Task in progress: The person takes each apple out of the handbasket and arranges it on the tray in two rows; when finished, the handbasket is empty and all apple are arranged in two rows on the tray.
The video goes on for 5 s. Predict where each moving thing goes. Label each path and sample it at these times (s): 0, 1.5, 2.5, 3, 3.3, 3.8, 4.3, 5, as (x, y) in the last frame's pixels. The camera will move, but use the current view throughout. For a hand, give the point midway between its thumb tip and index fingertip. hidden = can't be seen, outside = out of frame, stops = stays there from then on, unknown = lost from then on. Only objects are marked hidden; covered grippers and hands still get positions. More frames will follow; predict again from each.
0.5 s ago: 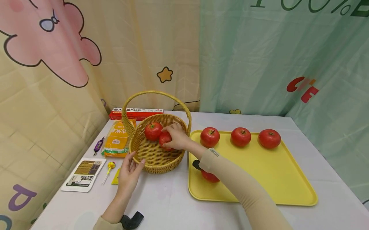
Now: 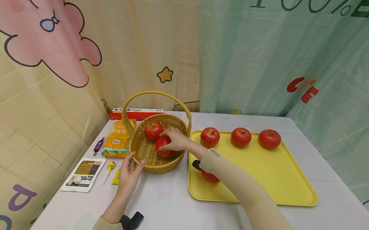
red apple: (164, 147) (232, 144) (248, 169) stops
right hand: (158, 144) (231, 146) (247, 174) (242, 169) (232, 146) (181, 127) (153, 126) (148, 122)

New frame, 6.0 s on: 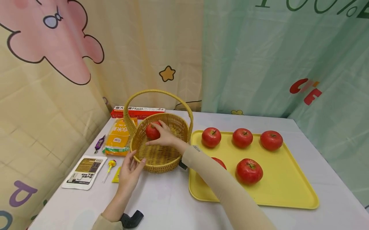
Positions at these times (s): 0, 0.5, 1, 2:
red apple: (153, 132) (151, 136) (152, 148) (237, 143)
right hand: (147, 133) (147, 138) (148, 149) (237, 144)

